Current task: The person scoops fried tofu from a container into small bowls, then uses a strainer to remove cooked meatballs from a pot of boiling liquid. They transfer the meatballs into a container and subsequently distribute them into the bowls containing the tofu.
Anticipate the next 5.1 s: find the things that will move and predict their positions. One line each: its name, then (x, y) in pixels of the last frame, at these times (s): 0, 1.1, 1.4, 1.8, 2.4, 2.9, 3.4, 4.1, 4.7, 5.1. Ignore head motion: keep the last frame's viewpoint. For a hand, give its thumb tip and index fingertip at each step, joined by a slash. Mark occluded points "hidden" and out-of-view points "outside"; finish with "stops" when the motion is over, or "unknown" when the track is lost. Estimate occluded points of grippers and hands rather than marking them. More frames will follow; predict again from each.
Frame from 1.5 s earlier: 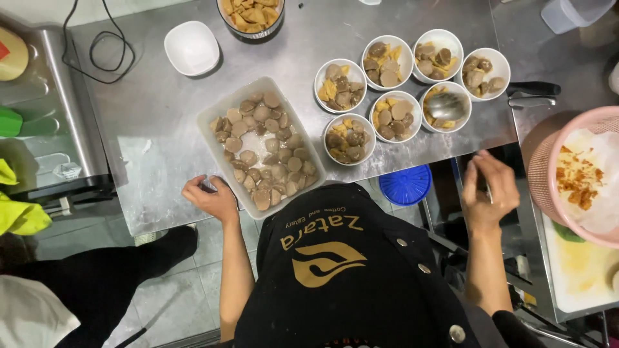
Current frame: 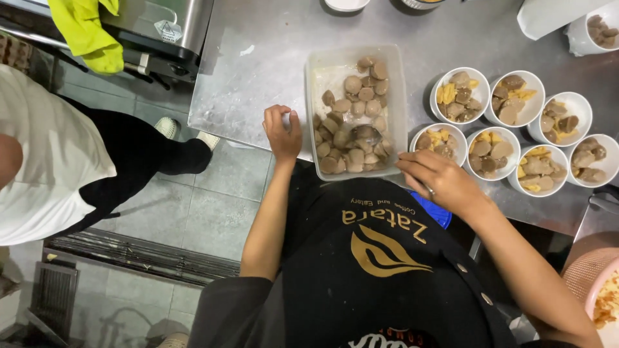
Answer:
metal slotted spoon with black handle: (397, 160) (378, 126) (389, 97) (376, 147) (369, 104) (365, 114) (354, 130) (545, 144) (550, 196) (517, 182)
left hand: (291, 112)/(289, 112) (314, 155)/(310, 150) (315, 155)/(310, 138) (318, 159)/(309, 133) (314, 169)/(308, 136) (316, 167)/(309, 139) (316, 165)/(309, 138) (308, 157)/(291, 123) (317, 155)/(293, 123) (321, 154)/(294, 121)
right hand: (404, 175)/(397, 169) (384, 136)/(377, 132) (392, 127)/(386, 123) (378, 168)/(374, 159) (373, 131)/(368, 121) (369, 123)/(365, 121) (354, 135)/(352, 133) (575, 151)/(570, 146) (576, 206)/(575, 205) (517, 208)/(513, 204)

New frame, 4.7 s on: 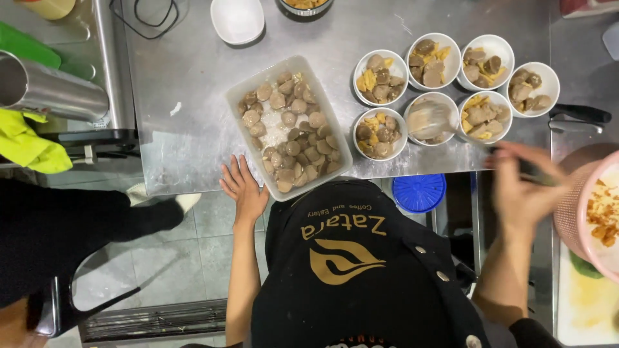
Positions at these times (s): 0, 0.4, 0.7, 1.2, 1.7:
metal slotted spoon with black handle: (479, 146) (438, 147) (455, 129) (334, 162) (345, 168)
left hand: (272, 178)/(240, 157) (274, 177)/(240, 155) (258, 170)/(245, 159) (273, 174)/(264, 179) (273, 178)/(266, 167)
right hand: (504, 148)/(502, 148) (446, 171)/(442, 168) (464, 146)/(463, 146) (364, 194)/(348, 188) (357, 203)/(348, 200)

